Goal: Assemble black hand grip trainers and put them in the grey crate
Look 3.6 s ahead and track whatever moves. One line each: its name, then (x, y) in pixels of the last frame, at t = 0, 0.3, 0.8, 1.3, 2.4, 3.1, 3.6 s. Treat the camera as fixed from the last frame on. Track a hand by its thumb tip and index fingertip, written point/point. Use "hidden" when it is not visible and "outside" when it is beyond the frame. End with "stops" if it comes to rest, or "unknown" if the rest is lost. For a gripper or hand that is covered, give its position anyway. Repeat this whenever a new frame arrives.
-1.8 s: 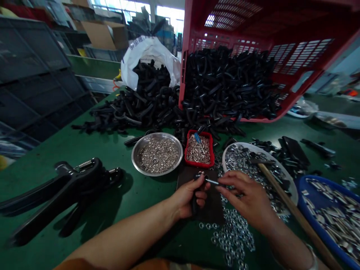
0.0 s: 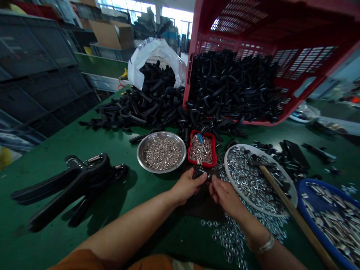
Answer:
black grip trainer handle with spring: (201, 174) (203, 175) (206, 186) stops
wooden-handled hammer: (283, 197) (283, 197) (283, 197) (283, 194) hidden (283, 209) (280, 209)
left hand: (211, 173)/(205, 176) (215, 183)/(206, 178) (207, 201)/(203, 175) (200, 154)/(199, 151) (210, 160)/(210, 157) (213, 177)/(211, 175) (212, 177)/(209, 175)
right hand: (215, 180)/(211, 191) (215, 177)/(209, 196) (213, 186)/(212, 183) (283, 199)/(283, 201) unknown

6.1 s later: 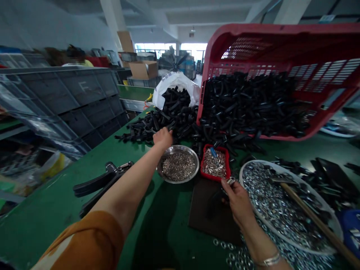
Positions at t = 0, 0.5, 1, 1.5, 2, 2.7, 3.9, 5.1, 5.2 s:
black grip trainer handle with spring: (223, 192) (230, 184) (226, 182) (223, 184) (223, 198) (219, 203) (218, 210) stops
black curved plastic handle: (169, 131) (211, 178) (216, 178) (219, 177) (219, 177) hidden (211, 188) (222, 189) (222, 190)
left hand: (175, 134)/(171, 135) (213, 164)/(217, 172) (217, 166)/(218, 174) (218, 172)/(219, 182) (235, 209)/(215, 173) (225, 215)/(219, 182) (217, 164)/(215, 164) (219, 191)/(215, 188) (219, 191)/(215, 188)
right hand: (222, 180)/(221, 182) (224, 178)/(224, 175) (221, 176)/(221, 175) (217, 181)/(216, 180) (224, 176)/(217, 179) (224, 169)/(222, 169) (237, 194)/(229, 192) (233, 200)/(227, 194) (234, 203)/(228, 194)

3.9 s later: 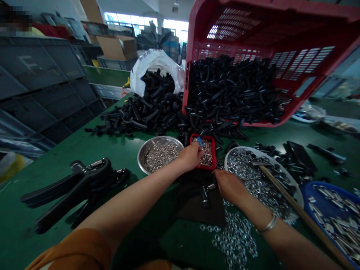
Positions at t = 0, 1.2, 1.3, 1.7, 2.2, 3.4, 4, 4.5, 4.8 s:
black curved plastic handle: (198, 177) (208, 177) (208, 177) (209, 177) (208, 177) (190, 179) stops
left hand: (204, 153)/(202, 153) (206, 179)/(201, 177) (206, 180)/(201, 177) (208, 194)/(202, 184) (212, 198)/(204, 186) (169, 164)/(168, 160) (166, 160)/(168, 158) (171, 162)/(171, 161) (175, 158)/(176, 157)
right hand: (222, 180)/(214, 179) (219, 187)/(213, 181) (219, 189)/(214, 181) (222, 194)/(214, 182) (220, 190)/(214, 183) (180, 158)/(178, 158) (173, 156)/(171, 157) (214, 180)/(216, 180) (220, 188)/(220, 187)

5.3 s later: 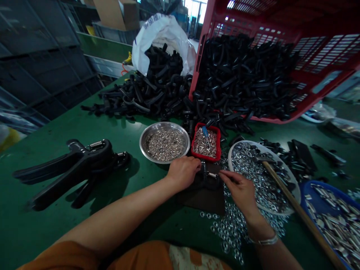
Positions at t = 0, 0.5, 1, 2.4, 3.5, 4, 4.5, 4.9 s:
left hand: (199, 167)/(197, 167) (198, 167)/(197, 168) (198, 167)/(196, 167) (197, 167)/(197, 167) (207, 166)/(205, 175) (202, 166)/(202, 165) (196, 167)/(194, 167) (197, 168)/(196, 168)
right hand: (222, 175)/(220, 171) (222, 179)/(217, 173) (222, 178)/(216, 172) (217, 174)/(212, 172) (208, 172)/(206, 171) (214, 173)/(212, 172) stops

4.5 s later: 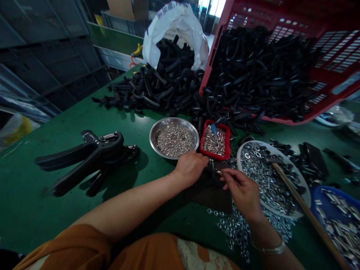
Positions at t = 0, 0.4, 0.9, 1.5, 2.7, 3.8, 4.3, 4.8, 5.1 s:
left hand: (206, 164)/(203, 165) (207, 166)/(205, 166) (219, 171)/(218, 173) (216, 167)/(217, 167) (204, 165)/(205, 166) (204, 164)/(204, 164) (215, 168)/(214, 168) stops
right hand: (224, 174)/(222, 170) (223, 174)/(224, 170) (218, 172)/(218, 170) (217, 170)/(215, 165) (216, 174)/(215, 172) (215, 170)/(218, 173) (224, 187)/(222, 180) stops

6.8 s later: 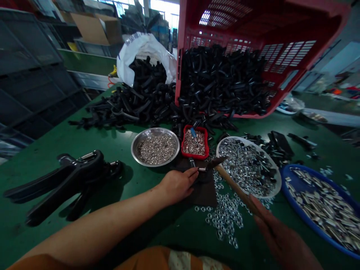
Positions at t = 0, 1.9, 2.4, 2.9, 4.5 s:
black grip trainer handle with spring: (196, 175) (193, 178) (69, 165) (122, 201) hidden
left hand: (193, 189)/(199, 172) (187, 193)/(188, 168) (57, 173)/(50, 155) (124, 220)/(117, 196) unknown

